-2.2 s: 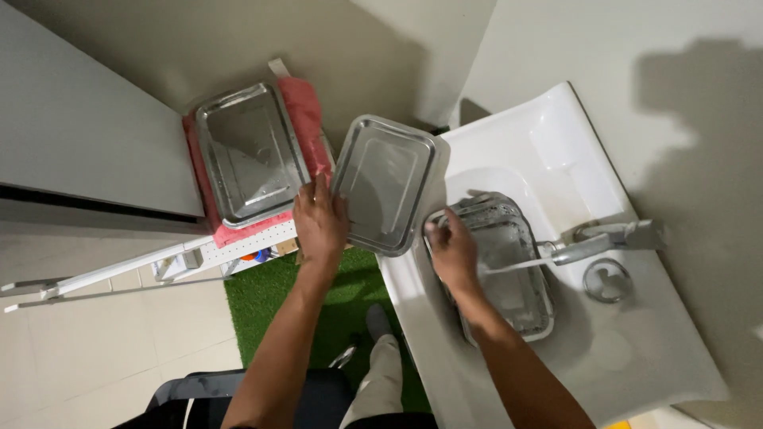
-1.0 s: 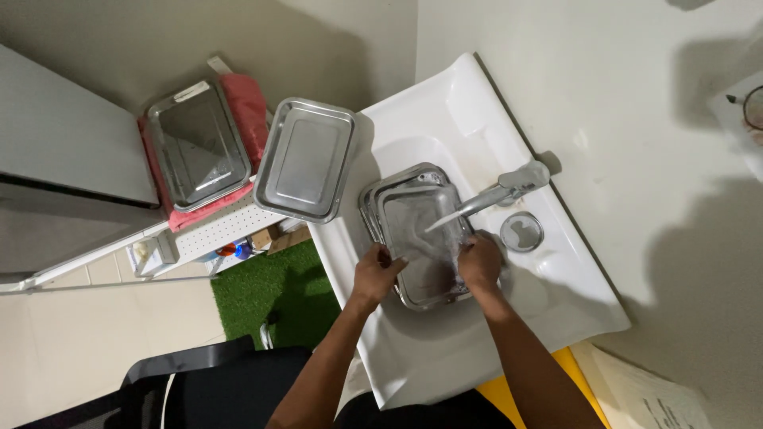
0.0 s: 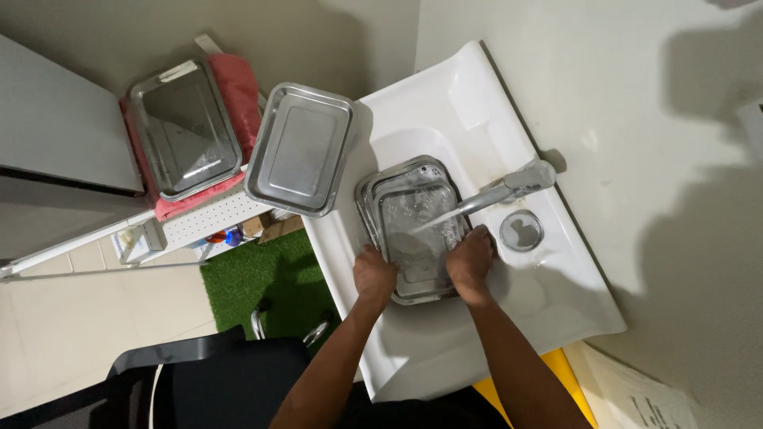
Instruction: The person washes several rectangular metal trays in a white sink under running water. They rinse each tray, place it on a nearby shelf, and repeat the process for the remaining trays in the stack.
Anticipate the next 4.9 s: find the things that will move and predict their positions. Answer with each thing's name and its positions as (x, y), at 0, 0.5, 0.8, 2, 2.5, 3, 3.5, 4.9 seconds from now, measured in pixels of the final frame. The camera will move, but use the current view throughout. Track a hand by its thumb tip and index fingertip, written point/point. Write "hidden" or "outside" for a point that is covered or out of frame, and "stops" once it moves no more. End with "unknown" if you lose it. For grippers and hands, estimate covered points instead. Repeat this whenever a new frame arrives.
rectangular metal tray: (422, 243) (424, 242) (425, 240) (431, 215) (428, 226) (416, 223) (423, 214) (394, 276)
left hand: (395, 265)/(375, 257) (393, 263)/(373, 257) (393, 263)/(375, 258) (395, 236)/(383, 223) (391, 248)/(379, 235) (398, 251)/(384, 232) (386, 236)/(376, 219) (387, 244)/(401, 242)
right hand: (456, 242)/(473, 234) (459, 244)/(471, 243) (459, 239)/(471, 236) (469, 220)/(470, 206) (468, 223)/(466, 212) (451, 225)/(450, 215) (465, 222)/(465, 208) (401, 262)/(394, 246)

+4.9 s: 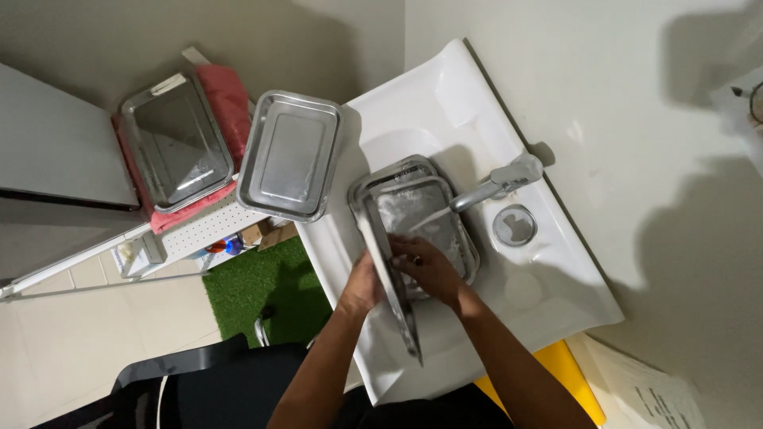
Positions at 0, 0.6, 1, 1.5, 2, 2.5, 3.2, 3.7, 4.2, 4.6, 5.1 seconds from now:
rectangular metal tray: (389, 274) (429, 266) (394, 237) (412, 234) (413, 236) (414, 237) (411, 222) (410, 222) (406, 225) (419, 228) (426, 231)
left hand: (382, 242)/(396, 239) (378, 224)/(390, 242) (351, 221)/(354, 237) (374, 229)/(358, 214) (376, 228)/(366, 213) (376, 228)/(366, 212) (373, 227)/(363, 205) (374, 222)/(364, 199) (374, 221)/(364, 197) (375, 222)/(367, 202) (384, 222)/(377, 206)
right hand: (397, 260)/(389, 244) (441, 245)/(421, 235) (436, 228)/(432, 223) (455, 225)/(450, 222) (455, 226)/(449, 222) (458, 227)/(451, 224) (455, 216)/(448, 209) (455, 216)/(450, 207) (452, 215)/(444, 209) (462, 222)/(455, 216) (467, 223)/(461, 217)

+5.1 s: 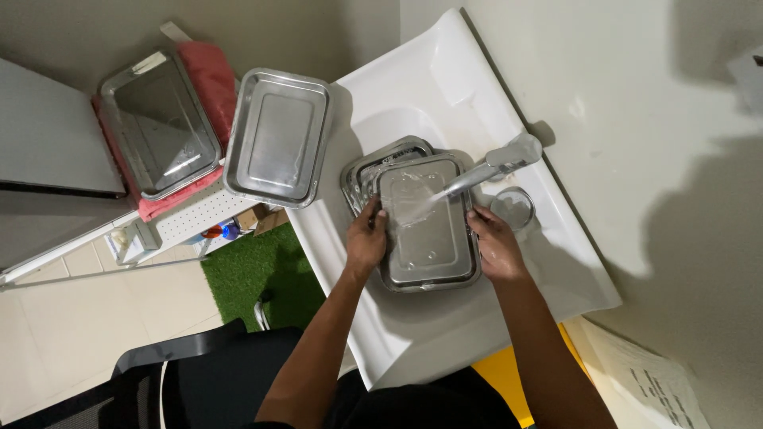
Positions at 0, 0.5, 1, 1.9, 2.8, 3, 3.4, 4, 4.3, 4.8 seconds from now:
rectangular metal tray: (427, 222) (417, 223) (417, 212) (418, 219) (407, 219) (389, 222) (411, 220) (427, 216) (429, 213) (404, 212)
left hand: (383, 212)/(376, 195) (377, 215)/(365, 195) (378, 213)/(365, 191) (383, 221)/(370, 198) (403, 233)/(388, 220) (378, 234)/(347, 229) (387, 229)/(363, 212) (393, 220)/(385, 215) (395, 220)/(386, 213) (384, 233)/(369, 218)
right hand: (469, 214)/(464, 208) (461, 211)/(452, 207) (463, 204)/(457, 196) (466, 209)/(458, 200) (430, 217)/(406, 214) (438, 222)/(428, 208) (452, 230)/(448, 215) (468, 226)/(466, 212) (473, 227)/(472, 211) (446, 215)/(441, 205)

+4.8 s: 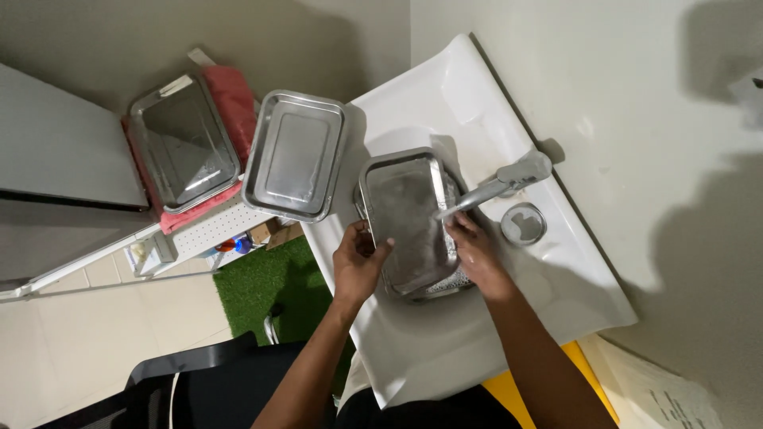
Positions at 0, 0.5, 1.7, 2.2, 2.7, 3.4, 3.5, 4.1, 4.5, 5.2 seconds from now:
rectangular metal tray: (409, 222) (379, 202) (416, 230) (325, 204) (303, 175) (299, 173) (303, 172) (337, 162) stops
left hand: (389, 241)/(375, 227) (347, 238)/(340, 225) (347, 267)/(344, 259) (251, 233)/(242, 215) (240, 190)/(232, 172) (235, 191)/(230, 171) (238, 194)/(232, 172) (212, 215)/(207, 200) (73, 321)/(74, 315) outside
right hand: (450, 225)/(445, 215) (437, 214)/(437, 199) (468, 277)/(472, 261) (350, 234)/(367, 210) (317, 198)/(328, 182) (313, 198)/(328, 180) (317, 197)/(333, 178) (232, 211)/(240, 198) (83, 324)/(86, 315) outside

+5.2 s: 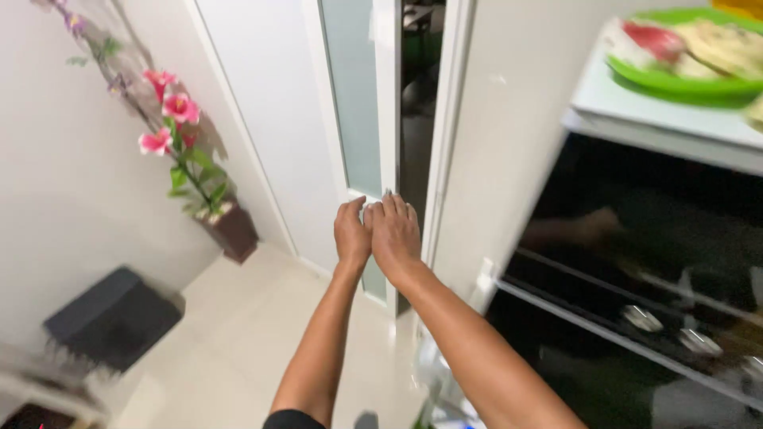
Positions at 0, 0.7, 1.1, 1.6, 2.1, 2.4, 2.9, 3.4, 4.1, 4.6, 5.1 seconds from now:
white door with frosted glass panels: (355, 119) (406, 120) (421, 125) (429, 124) (419, 122) (346, 119) hidden hidden hidden hidden hidden
left hand: (367, 208)/(362, 198) (389, 212)/(385, 190) (392, 212)/(395, 195) (407, 209)/(409, 190) (407, 214)/(408, 190) (383, 213)/(363, 185) outside outside outside outside outside
right hand: (372, 220)/(375, 211) (390, 145)/(394, 140) (404, 148)/(407, 148) (423, 142)/(424, 143) (416, 139)/(417, 142) (359, 182)/(363, 144) outside outside outside outside outside

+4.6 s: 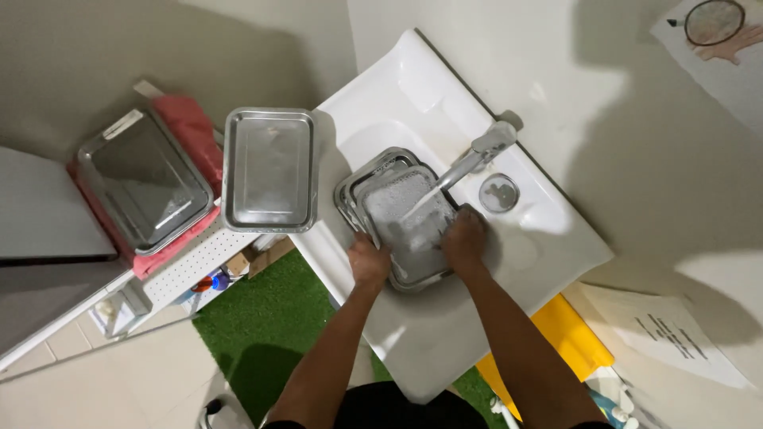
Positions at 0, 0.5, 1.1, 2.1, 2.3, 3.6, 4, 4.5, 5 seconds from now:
rectangular metal tray: (411, 226) (410, 232) (410, 210) (399, 209) (392, 204) (384, 220) (396, 222) (401, 222) (402, 224)
left hand: (389, 245)/(370, 238) (391, 248)/(372, 241) (378, 228)/(362, 218) (388, 234)/(368, 225) (373, 231)/(355, 223) (358, 218)/(368, 215) (371, 216)/(366, 215) stops
right hand: (451, 227)/(460, 217) (452, 233)/(459, 226) (451, 218)/(456, 213) (444, 207)/(440, 203) (438, 205)/(438, 201) (427, 229)/(419, 220) (457, 225)/(438, 216) (450, 228)/(448, 217) (451, 228)/(450, 218)

